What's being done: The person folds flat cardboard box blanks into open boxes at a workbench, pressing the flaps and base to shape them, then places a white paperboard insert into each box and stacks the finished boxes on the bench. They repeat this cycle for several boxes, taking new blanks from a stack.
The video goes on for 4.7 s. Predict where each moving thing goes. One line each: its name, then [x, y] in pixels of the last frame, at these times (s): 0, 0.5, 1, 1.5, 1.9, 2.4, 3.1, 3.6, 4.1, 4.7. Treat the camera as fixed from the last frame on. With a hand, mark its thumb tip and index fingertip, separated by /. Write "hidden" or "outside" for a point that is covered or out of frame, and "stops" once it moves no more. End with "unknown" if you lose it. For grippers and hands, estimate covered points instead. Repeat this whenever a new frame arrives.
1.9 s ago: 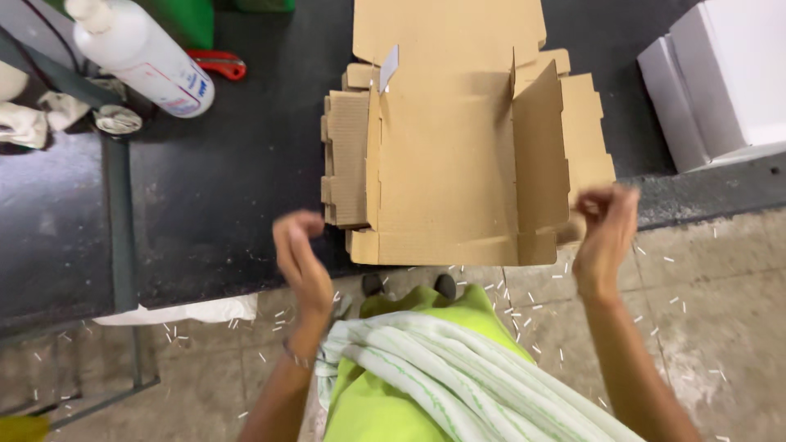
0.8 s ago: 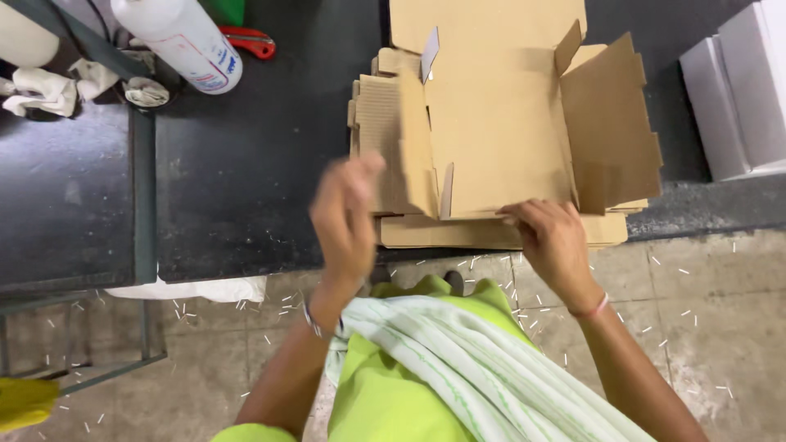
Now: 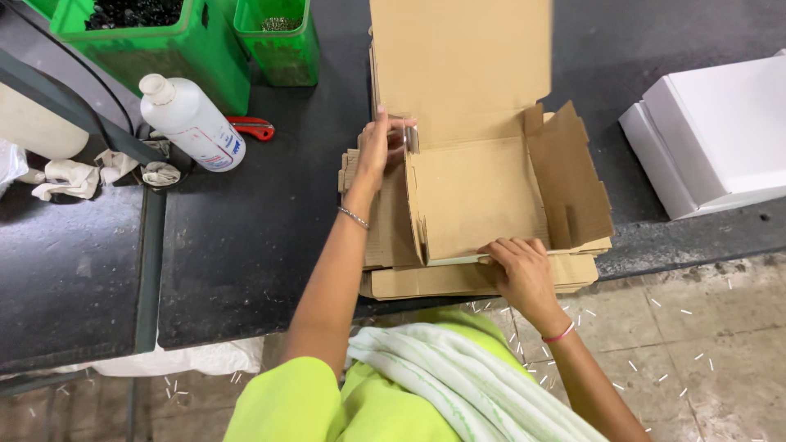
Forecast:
brown and white cardboard box: [473, 160] [476, 164] [481, 172] [478, 171] [494, 152] [500, 149] [485, 212] [469, 217] [484, 169] [482, 166]
left hand: [380, 105]/[412, 125] [403, 138]/[388, 124] [428, 168]/[398, 150] [411, 172]/[396, 147] [436, 221]/[416, 213] [488, 224]/[475, 209] [442, 247]/[433, 220] [409, 301]/[417, 304] [424, 236]/[408, 214] [450, 254]/[432, 237]
right hand: [485, 262]/[484, 253] [488, 264]/[461, 244] [468, 279]/[456, 269] [448, 277]/[463, 239] [507, 245]/[496, 220] [503, 229]/[509, 223] [553, 239]/[525, 216] [542, 315]/[523, 254] [521, 254]/[511, 210] [525, 215]/[500, 207]

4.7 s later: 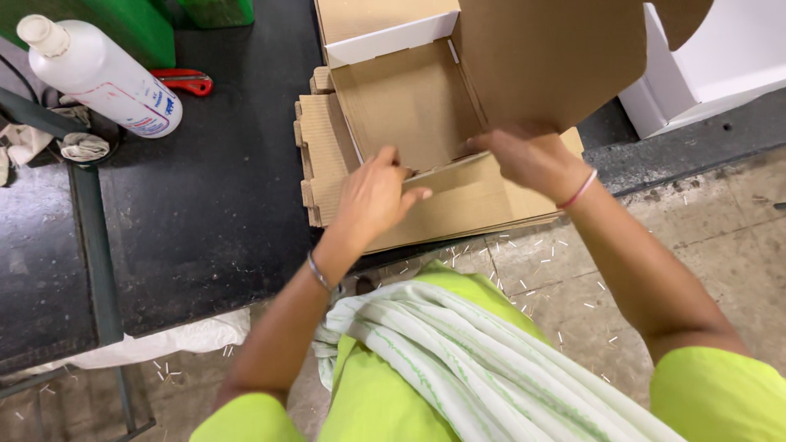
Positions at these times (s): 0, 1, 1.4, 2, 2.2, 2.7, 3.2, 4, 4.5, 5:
brown and white cardboard box: [448, 98] [446, 85] [437, 95] [448, 105] [466, 115] [500, 92] [759, 30] hidden hidden hidden
left hand: [424, 197]/[404, 182] [423, 163]/[411, 159] [441, 150]/[419, 155] [454, 193]/[450, 177] [516, 189]/[515, 146] [482, 172]/[481, 155] [415, 195]/[414, 188] unknown
right hand: [497, 148]/[471, 142] [440, 165]/[442, 143] [444, 156]/[450, 138] [486, 158]/[486, 139] [529, 87]/[518, 76] [468, 190]/[464, 180] [728, 93]/[736, 86] [453, 184]/[439, 165] unknown

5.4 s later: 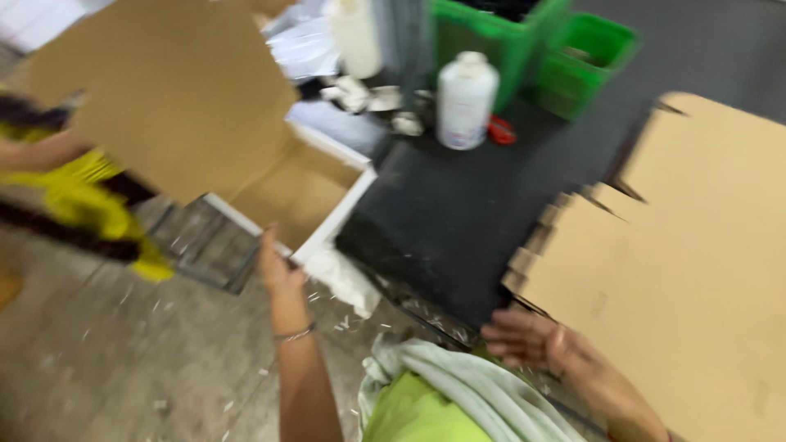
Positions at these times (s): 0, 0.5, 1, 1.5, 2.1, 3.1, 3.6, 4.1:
brown and white cardboard box: [246, 153] [212, 152] [223, 112] [258, 112] stops
brown and white cardboard box: [675, 270] [675, 270] [675, 270] [675, 270] [646, 299] [636, 272] [649, 277] [625, 270]
left hand: [273, 229]/[278, 220] [232, 182]/[241, 190] [260, 140]/[237, 152] [484, 242]/[477, 217] [530, 299]/[519, 262] [536, 292]/[540, 276] [612, 370]/[616, 319] [610, 200]/[597, 212]
right hand: [556, 335]/[499, 321] [582, 314]/[514, 318] [528, 315]/[507, 312] [654, 330]/[694, 311] outside [766, 427]/outside [625, 357]/[657, 334] [780, 295]/[758, 288]

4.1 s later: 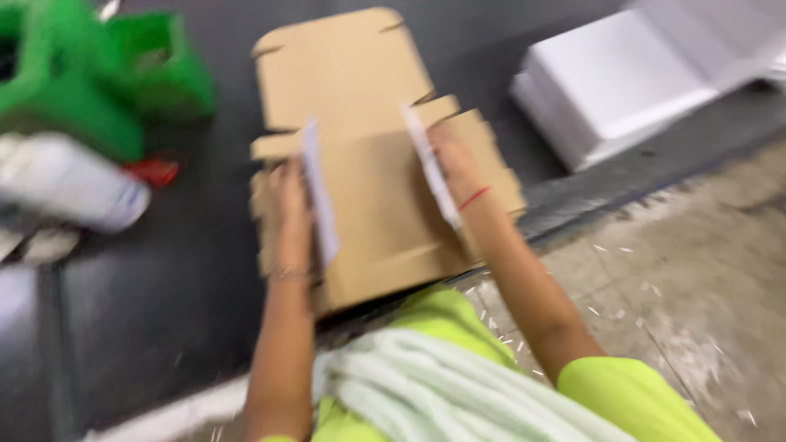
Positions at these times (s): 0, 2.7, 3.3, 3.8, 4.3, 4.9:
brown and white cardboard box: [368, 178] [365, 177] [385, 206] [383, 194] [392, 191] [392, 200]
left hand: [294, 147]/[303, 161] [379, 292]/[377, 263] [372, 282]/[358, 254] [270, 188]/[284, 172] [296, 129]/[324, 135] [297, 182]/[318, 195]
right hand: [424, 122]/[415, 127] [427, 315]/[421, 293] [425, 291]/[414, 277] [436, 260]/[425, 256] [438, 263]/[425, 259] [465, 219]/[452, 209]

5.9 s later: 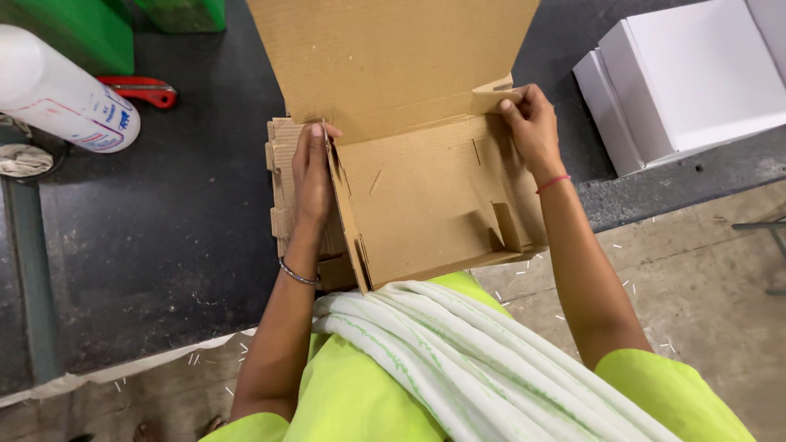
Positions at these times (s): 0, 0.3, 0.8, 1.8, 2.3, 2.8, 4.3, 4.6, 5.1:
brown and white cardboard box: [418, 166] [411, 167] [412, 164] [415, 166] [422, 168] [422, 169] [437, 131] [442, 127] [403, 137]
left hand: [314, 130]/[338, 140] [321, 131]/[341, 131] [322, 133]/[334, 129] [321, 135]/[331, 139] [343, 144]/[334, 121] [352, 156]/[342, 133] [443, 225]/[428, 193] [440, 203]/[418, 184] [312, 140]/[321, 108]
right hand: [503, 101]/[507, 103] [491, 117]/[492, 115] [410, 191]/[398, 182] [395, 195]/[395, 188] [554, 207]/[553, 184] [463, 268]/[446, 255] [471, 212]/[462, 191] [450, 202]/[456, 196] [468, 231]/[465, 222]

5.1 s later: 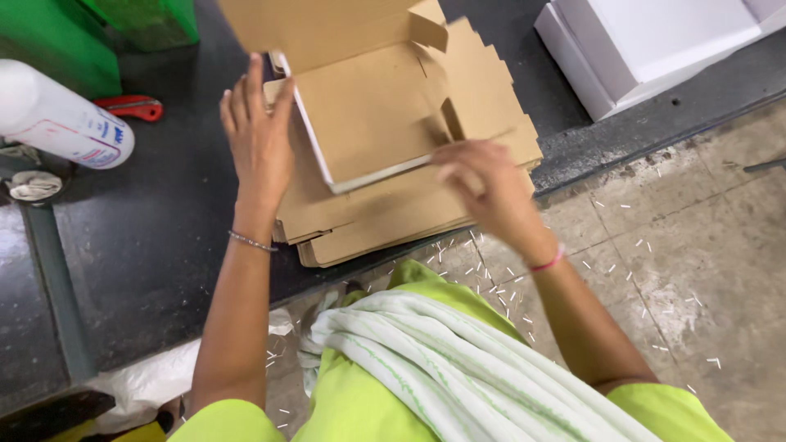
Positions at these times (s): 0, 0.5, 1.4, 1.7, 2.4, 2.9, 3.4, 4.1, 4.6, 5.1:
brown and white cardboard box: [368, 98] [373, 98] [376, 103] [372, 103] [379, 94] [348, 63] [347, 64] [368, 87] [359, 113] [109, 199]
left hand: [291, 123]/[293, 88] [397, 173]/[418, 165] [373, 186]/[334, 159] [391, 200]/[341, 167] [374, 189]/[360, 178] [331, 161]/[321, 137] [353, 169]/[351, 153] [385, 162]/[377, 172] [381, 214]/[385, 194] [222, 286]/[220, 263]
right hand: [446, 181]/[441, 172] [532, 132]/[515, 112] [454, 163]/[431, 145] [452, 156]/[414, 141] [447, 143]/[422, 139] [374, 93]/[372, 89] [366, 155]/[364, 139] [386, 172]/[393, 143] [472, 138]/[471, 115] [490, 128]/[490, 121]

